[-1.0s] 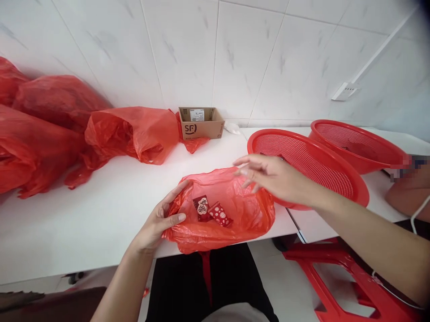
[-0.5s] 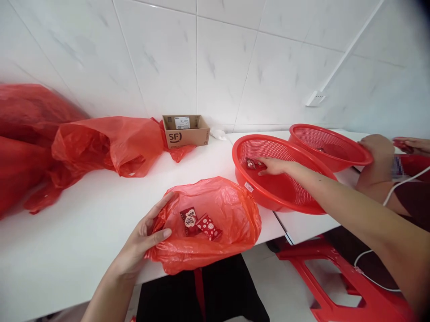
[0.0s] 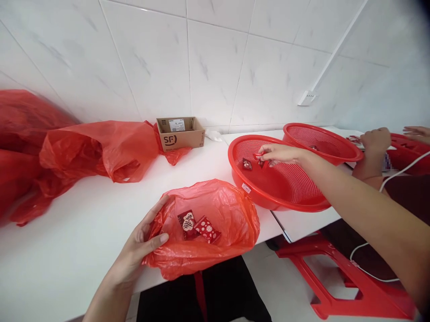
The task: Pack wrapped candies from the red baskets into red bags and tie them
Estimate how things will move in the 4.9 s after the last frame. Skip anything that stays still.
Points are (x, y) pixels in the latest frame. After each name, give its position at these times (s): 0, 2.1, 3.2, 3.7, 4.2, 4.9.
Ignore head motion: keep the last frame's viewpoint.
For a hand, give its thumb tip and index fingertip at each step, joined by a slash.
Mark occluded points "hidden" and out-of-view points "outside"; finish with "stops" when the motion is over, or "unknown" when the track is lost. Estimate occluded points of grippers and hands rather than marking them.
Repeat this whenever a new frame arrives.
red plastic bag: (202, 229) (202, 230) (196, 230) (187, 190) (220, 202) (230, 205)
left hand: (168, 229)/(167, 197) (169, 242)/(165, 199) (123, 259)/(137, 238) (77, 196)/(100, 189) (109, 196)/(117, 186) (160, 164)/(161, 175)

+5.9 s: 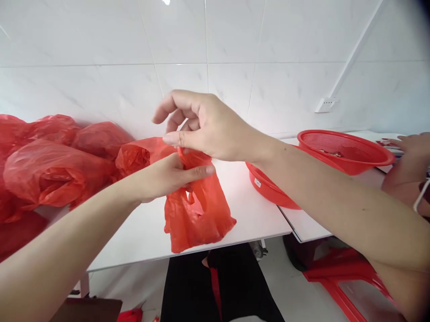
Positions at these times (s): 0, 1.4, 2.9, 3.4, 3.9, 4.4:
red plastic bag: (196, 207) (198, 211) (212, 212) (213, 212) (216, 207) (213, 203)
right hand: (169, 134)/(168, 130) (212, 181)/(214, 191) (228, 203)/(228, 204) (228, 201)/(226, 202) (228, 184)/(219, 189) (222, 169)/(214, 173)

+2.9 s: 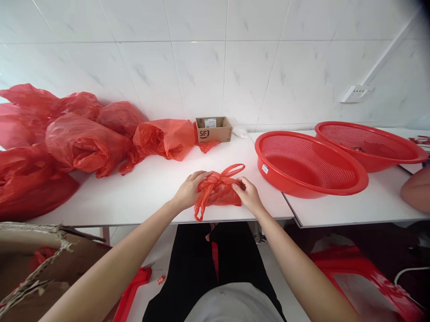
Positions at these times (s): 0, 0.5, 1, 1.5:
red plastic bag: (218, 191) (219, 190) (223, 186) (220, 181)
left hand: (209, 190)/(212, 174) (212, 191)/(214, 177) (216, 187)/(218, 171) (213, 165)/(220, 163)
right hand: (234, 183)/(234, 186) (234, 181)/(232, 183) (236, 166)/(226, 170) (231, 149)/(223, 153)

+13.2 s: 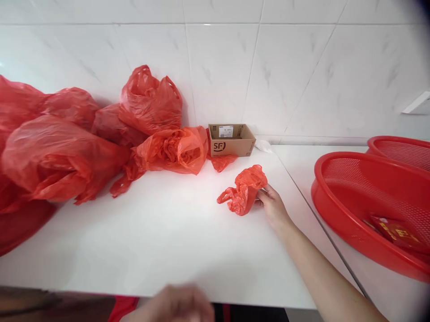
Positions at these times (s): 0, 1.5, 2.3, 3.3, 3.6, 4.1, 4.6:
red plastic bag: (245, 190) (222, 202) (242, 204) (239, 213) (244, 202) (254, 199) (253, 196)
red and yellow candy packet: (398, 233) (398, 233) (398, 233) (398, 233) (398, 233) (398, 233) (337, 211)
right hand: (254, 190)/(252, 188) (253, 204)/(237, 192) (278, 204)/(258, 205) (242, 223)/(236, 213) (258, 205)/(265, 192) unknown

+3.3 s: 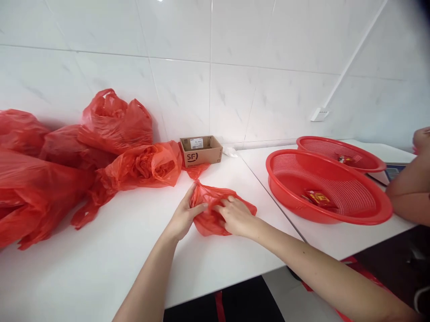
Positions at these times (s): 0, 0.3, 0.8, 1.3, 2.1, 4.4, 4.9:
red plastic bag: (216, 210) (219, 200) (227, 196) (225, 193) (224, 203) (235, 204) (235, 202)
red and yellow candy packet: (320, 199) (320, 199) (320, 199) (285, 192) (229, 182) (232, 198) (232, 198)
dark red and white wrapped candy: hidden hidden hidden hidden hidden (251, 182) (236, 205)
left hand: (207, 202)/(198, 181) (199, 205)/(203, 187) (206, 197)/(201, 187) (206, 196)/(201, 184) (208, 199)/(208, 187) (211, 200)/(205, 181) (210, 201)/(203, 181)
right hand: (221, 219)/(215, 212) (231, 200)/(235, 189) unknown

